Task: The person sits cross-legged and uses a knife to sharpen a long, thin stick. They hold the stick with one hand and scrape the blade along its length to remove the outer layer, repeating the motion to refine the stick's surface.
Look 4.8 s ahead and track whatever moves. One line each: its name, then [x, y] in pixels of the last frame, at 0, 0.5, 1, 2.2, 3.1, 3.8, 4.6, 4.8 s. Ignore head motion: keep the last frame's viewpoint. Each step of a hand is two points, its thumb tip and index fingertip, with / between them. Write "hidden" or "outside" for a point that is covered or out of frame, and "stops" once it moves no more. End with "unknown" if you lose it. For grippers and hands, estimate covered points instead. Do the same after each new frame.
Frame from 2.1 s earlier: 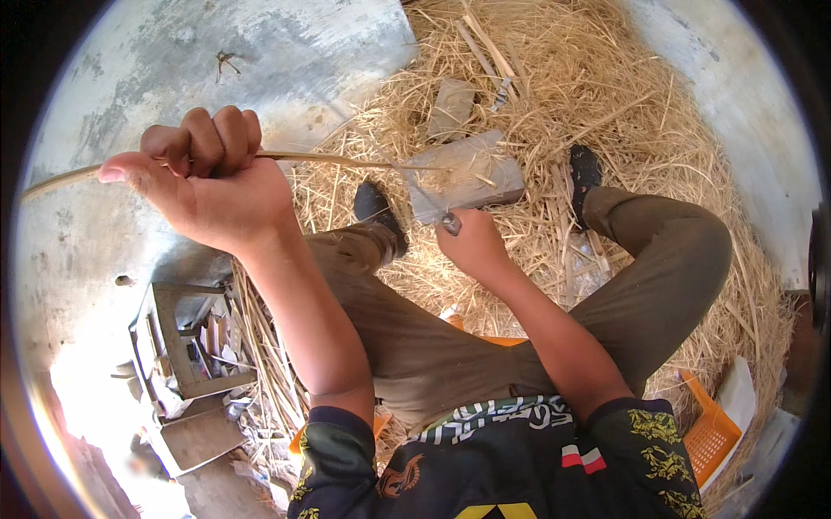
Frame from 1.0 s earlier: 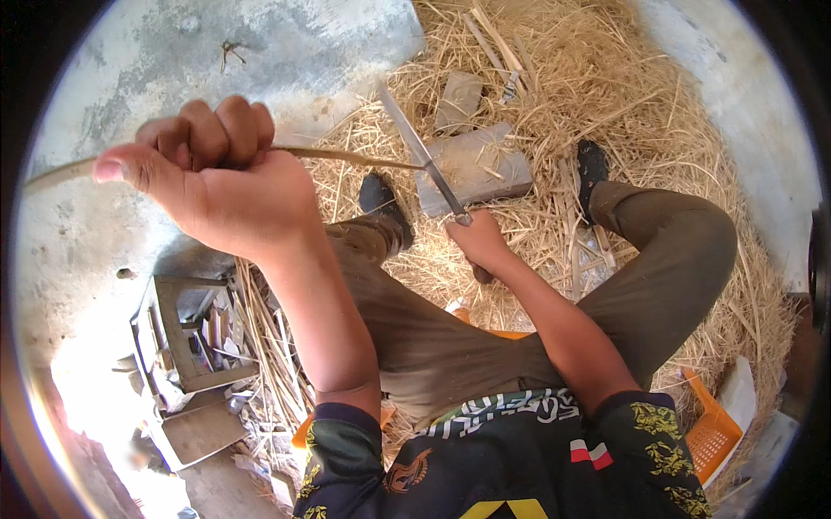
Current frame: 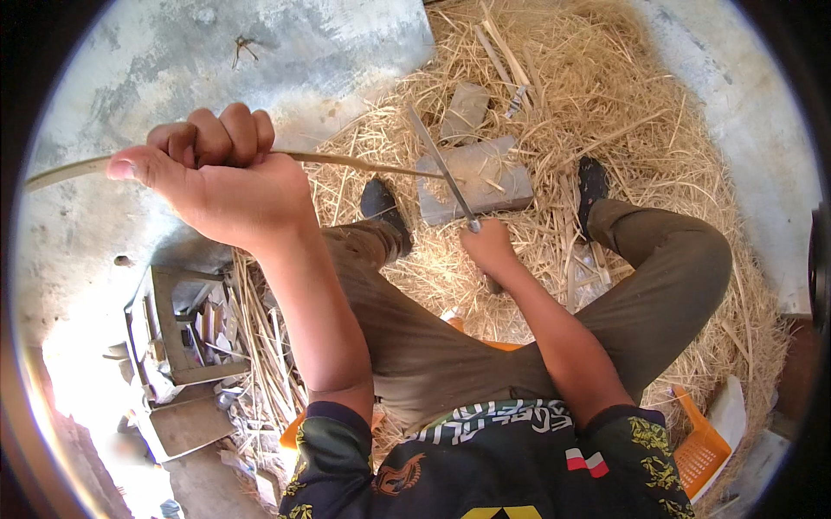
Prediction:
long thin bamboo stick: [288, 156] [312, 160] [288, 158] [306, 157] [305, 155] [297, 159] [294, 160] [322, 159]
long steel knife: [448, 179] [439, 174] [419, 179] [432, 169] [394, 167] [374, 169] [433, 175] [392, 160]
left hand: [106, 175]/[194, 167] [114, 174]/[209, 177] [110, 183]/[187, 174] [106, 181]/[205, 174] [109, 178]/[201, 174] [108, 174]/[198, 175] [108, 185]/[190, 180] [106, 177]/[211, 180]
right hand: [460, 233]/[468, 244] [459, 228]/[470, 239] [446, 231]/[458, 242] [451, 233]/[461, 244] [427, 234]/[439, 248] [419, 231]/[437, 241] [448, 233]/[459, 244] [422, 233]/[442, 248]

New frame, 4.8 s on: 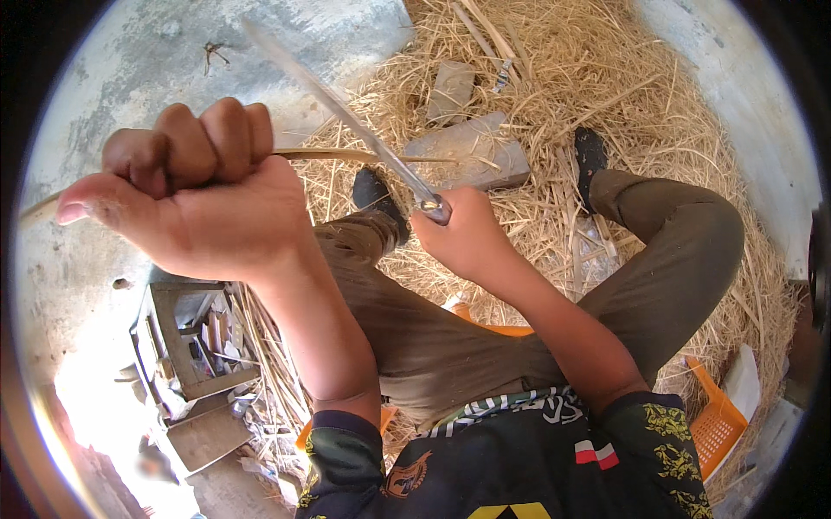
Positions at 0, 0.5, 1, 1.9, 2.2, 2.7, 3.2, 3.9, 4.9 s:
long thin bamboo stick: [286, 153] [280, 149] [263, 155] [264, 152] [265, 144] [241, 160] [247, 157] [253, 152] [270, 143]
long steel knife: [377, 145] [408, 155] [366, 158] [363, 151] [406, 146] [399, 170] [378, 159] [455, 172] [437, 158]
left hand: [62, 216]/[170, 195] [78, 207]/[169, 196] [83, 203]/[166, 185] [83, 203]/[168, 188] [80, 188]/[167, 175] [75, 204]/[153, 186] [73, 207]/[154, 186] [74, 197]/[158, 185] [72, 186]/[165, 177]
right hand: [416, 220]/[438, 234] [438, 220]/[449, 229] [418, 219]/[435, 227] [423, 221]/[437, 224] [439, 211]/[452, 219] [427, 219]/[440, 220] [431, 215]/[443, 217] [475, 218]/[482, 224] [457, 209]/[468, 216]

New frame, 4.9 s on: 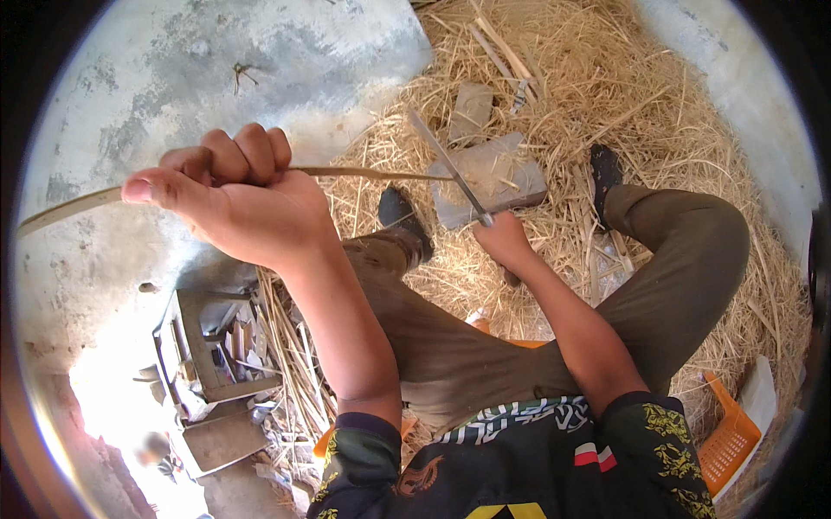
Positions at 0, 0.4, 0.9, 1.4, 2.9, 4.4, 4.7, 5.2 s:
long thin bamboo stick: [305, 171] [282, 179] [285, 179] [270, 185] [282, 182] [288, 186] stops
long steel knife: [457, 179] [436, 178] [425, 179] [438, 177] [416, 195] [428, 191] stops
left hand: [124, 197]/[209, 196] [120, 206]/[192, 203] [122, 206]/[196, 202] [125, 213]/[188, 208] [123, 227]/[193, 210] [116, 243]/[198, 217] stops
right hand: [477, 228]/[487, 234] [467, 231]/[476, 234] [459, 226]/[467, 225] [470, 232]/[476, 234] [449, 239]/[459, 241] [458, 238]/[468, 242] [455, 232]/[466, 234] [460, 233]/[467, 233]

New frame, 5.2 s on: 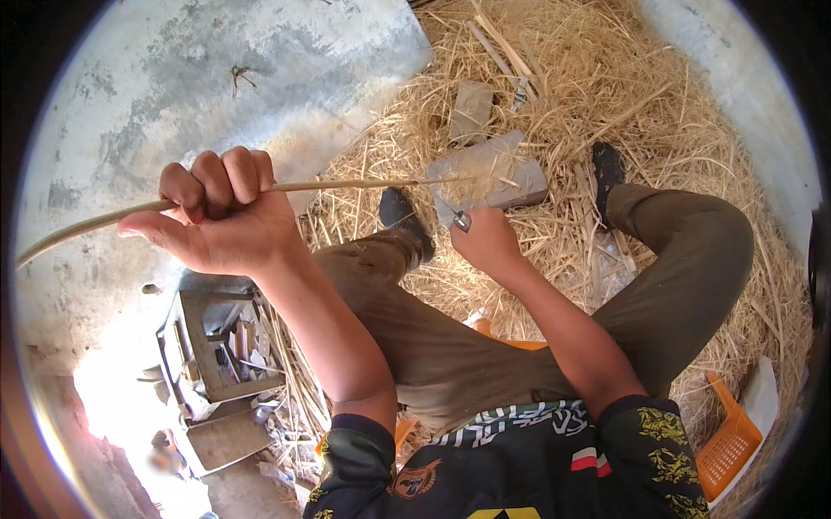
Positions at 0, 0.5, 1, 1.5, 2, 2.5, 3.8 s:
long thin bamboo stick: [286, 187] [278, 178] [310, 160] [314, 156] [311, 161] [310, 160] [325, 155]
long steel knife: [428, 189] [469, 192] [465, 187] [471, 187] [479, 201] [477, 193] [489, 201]
left hand: [116, 244]/[196, 218] [123, 221]/[197, 199] [157, 180]/[238, 164] [157, 176]/[240, 160] [159, 176]/[241, 161] [156, 182]/[237, 162] [167, 170]/[249, 159]
right hand: [461, 232]/[468, 232] [489, 234]/[499, 237] [492, 240]/[502, 238] [488, 245]/[494, 242] [492, 244]/[501, 243] [501, 249]/[511, 247] [503, 239]/[512, 242]

